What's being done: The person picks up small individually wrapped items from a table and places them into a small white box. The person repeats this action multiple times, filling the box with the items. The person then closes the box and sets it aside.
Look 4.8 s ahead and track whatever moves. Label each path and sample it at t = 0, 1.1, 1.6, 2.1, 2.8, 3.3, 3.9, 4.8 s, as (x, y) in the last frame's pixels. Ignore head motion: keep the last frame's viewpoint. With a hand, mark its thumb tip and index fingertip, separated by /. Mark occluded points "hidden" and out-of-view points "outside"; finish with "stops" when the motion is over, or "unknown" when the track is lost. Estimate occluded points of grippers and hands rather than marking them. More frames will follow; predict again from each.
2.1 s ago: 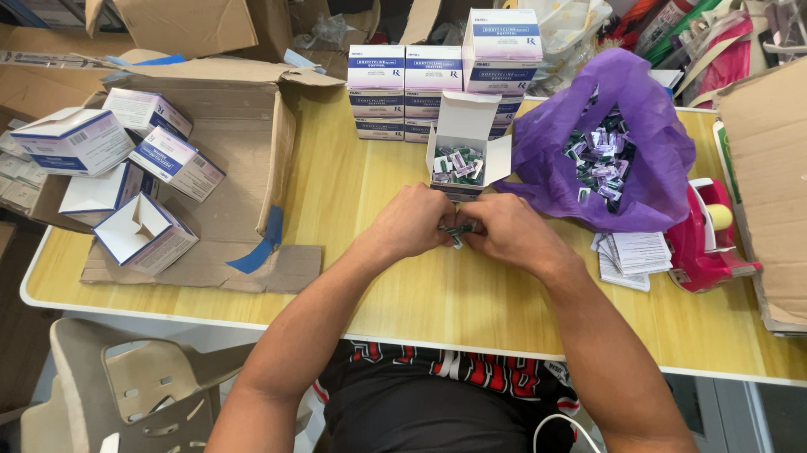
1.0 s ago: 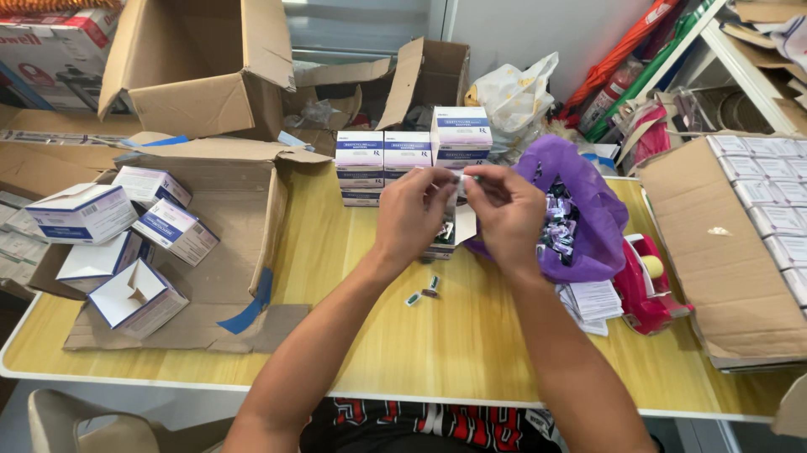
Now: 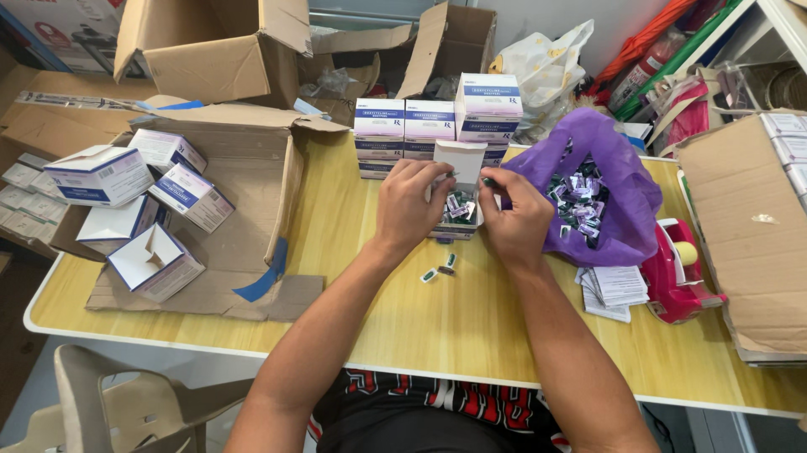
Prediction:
small bunch of wrapped packets: (488, 184) (459, 186) hidden hidden hidden hidden hidden hidden
left hand: (448, 181)/(449, 169) (456, 194)/(453, 176) (442, 280)/(430, 236) (443, 276)/(436, 252) (436, 267)/(437, 255) (435, 268)/(439, 256) (451, 232)/(453, 220) (457, 183)/(461, 159)
right hand: (484, 182)/(488, 170) (465, 201)/(468, 179) (448, 270)/(446, 238) (449, 272)/(447, 245) (448, 275)/(442, 260) (447, 277)/(441, 264) (465, 236)/(466, 225) (484, 180)/(488, 168)

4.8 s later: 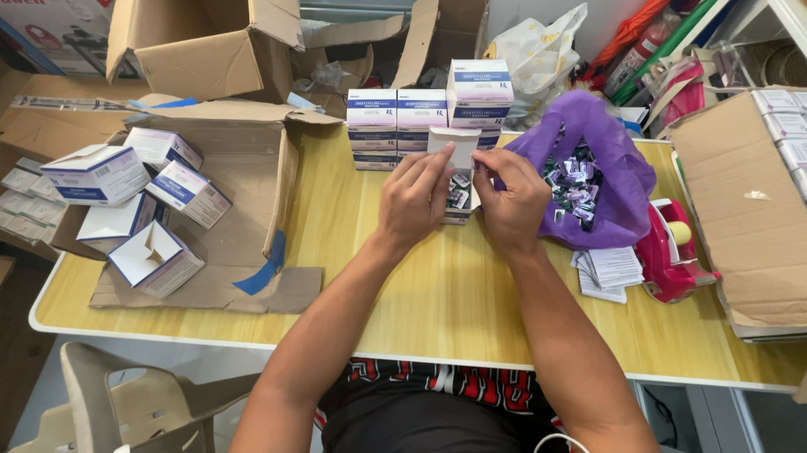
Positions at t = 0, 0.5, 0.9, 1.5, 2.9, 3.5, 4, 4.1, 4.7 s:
handful of green and purple wrapped packets: hidden hidden hidden hidden (589, 190) (597, 177) (484, 216) (452, 239) (445, 238)
left hand: (449, 170)/(452, 145) (460, 170)/(452, 152) (455, 174)/(447, 157) (445, 167)/(440, 148) (569, 188)/(576, 175) (574, 172)/(588, 157) (473, 217)/(478, 204) (446, 241)/(451, 228) (438, 245)/(441, 227)
right hand: (477, 166)/(480, 154) (474, 161)/(488, 147) (484, 155)/(495, 146) (461, 173)/(467, 165) (580, 201)/(590, 174) (584, 181)/(600, 154) (480, 225)/(477, 199) (454, 247)/(448, 221) (450, 262)/(452, 225)

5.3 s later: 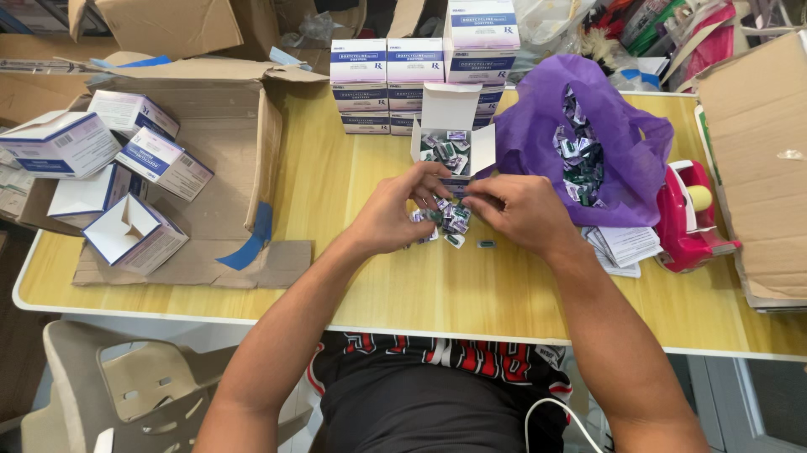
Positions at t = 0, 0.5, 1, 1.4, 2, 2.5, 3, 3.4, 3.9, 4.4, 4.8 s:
left hand: (432, 224)/(449, 177) (425, 209)/(439, 194) (434, 236)/(436, 205) (438, 226)/(442, 206) (443, 206)/(443, 191) (441, 195)/(438, 184) (441, 191)/(444, 176) (439, 190)/(441, 176) (432, 188)/(434, 176) (428, 184)/(429, 174) (426, 137)/(423, 121)
right hand: (465, 204)/(468, 190) (467, 207)/(469, 196) (460, 228)/(461, 200) (456, 220)/(452, 201) (453, 207)/(450, 191) (454, 199)/(454, 182) (457, 194)/(456, 179) (462, 194)/(462, 180) (485, 160)/(492, 143) (476, 133)/(486, 118) (471, 149)/(482, 131)

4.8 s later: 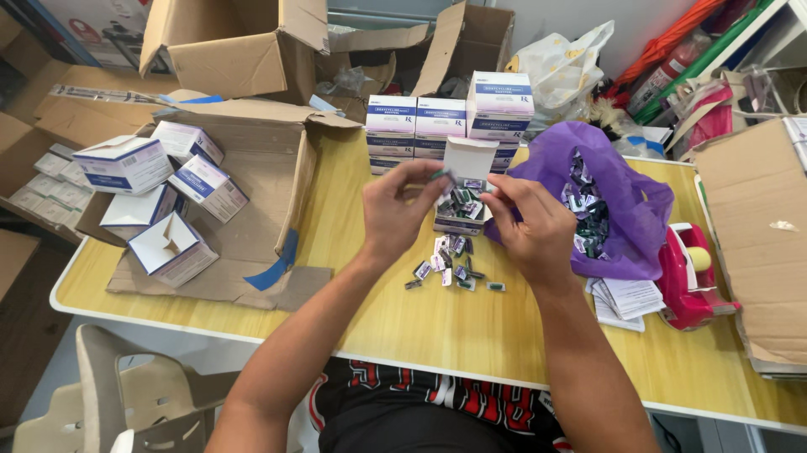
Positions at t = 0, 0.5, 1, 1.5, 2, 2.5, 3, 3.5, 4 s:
handful of green and purple wrapped packets: (449, 263) (449, 263) (449, 263) (449, 263) (449, 263) (449, 263) (449, 263) (454, 260) (472, 155)
left hand: (444, 181)/(442, 168) (456, 169)/(457, 152) (448, 182)/(449, 168) (452, 195)/(467, 177) (461, 178)/(452, 171) (459, 184)/(470, 165) (438, 307)/(414, 239) (444, 271)/(450, 261) (463, 171)/(467, 154)
right hand: (484, 195)/(494, 179) (485, 192)/(493, 177) (472, 197)/(469, 184) (478, 192)/(481, 173) (488, 192)/(487, 173) (487, 193)/(486, 181) (468, 302)/(486, 243) (463, 274)/(459, 251) (489, 169)/(485, 150)

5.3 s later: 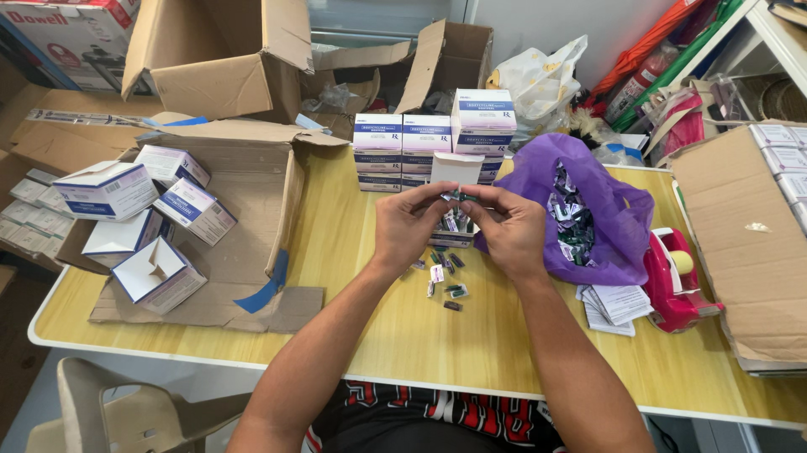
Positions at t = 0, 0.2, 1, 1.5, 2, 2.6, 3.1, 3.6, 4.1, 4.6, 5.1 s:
left hand: (447, 201)/(453, 183) (443, 196)/(448, 178) (441, 193)/(442, 178) (451, 206)/(455, 191) (442, 203)/(445, 189) (439, 207)/(444, 186) (455, 205)/(447, 197) (445, 197)/(440, 186) (442, 199)/(426, 183) (431, 186)/(418, 185) (424, 194)/(430, 171)
right hand: (466, 204)/(465, 187) (474, 199)/(475, 186) (467, 202)/(470, 190) (479, 189)/(493, 179) (477, 191)/(487, 183) (448, 213)/(453, 195) (495, 186)/(497, 177) (477, 198)/(477, 188) (465, 204)/(464, 193) (469, 225)/(444, 205) (480, 219)/(449, 203)

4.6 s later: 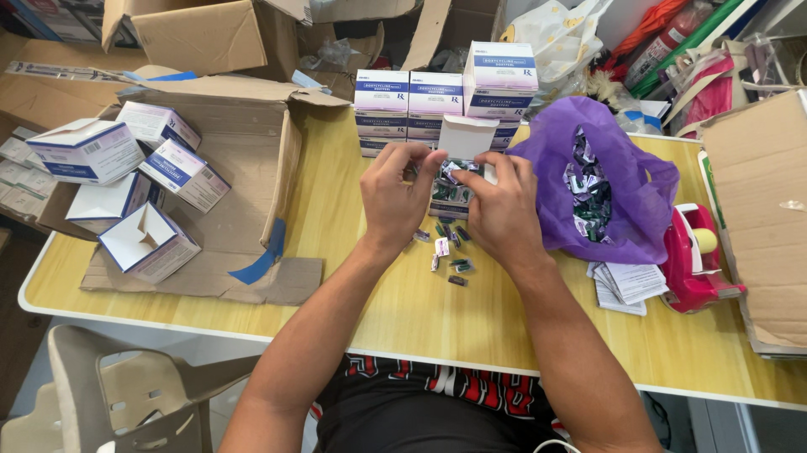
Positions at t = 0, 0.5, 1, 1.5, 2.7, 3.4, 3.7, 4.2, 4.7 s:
left hand: (443, 154)/(429, 152) (435, 162)/(444, 136) (462, 177)/(470, 167) (472, 197)/(458, 190) (472, 164)/(467, 152) (459, 160)/(462, 144) (449, 166)/(452, 129) (443, 167)/(449, 128) (468, 224)/(456, 205)
right hand: (482, 197)/(456, 175) (494, 191)/(460, 173) (511, 170)/(502, 154) (476, 206)/(478, 196) (491, 205)/(491, 193) (484, 186)/(488, 169) (482, 183)/(480, 170) (492, 169)/(500, 155) (477, 227)/(487, 212)

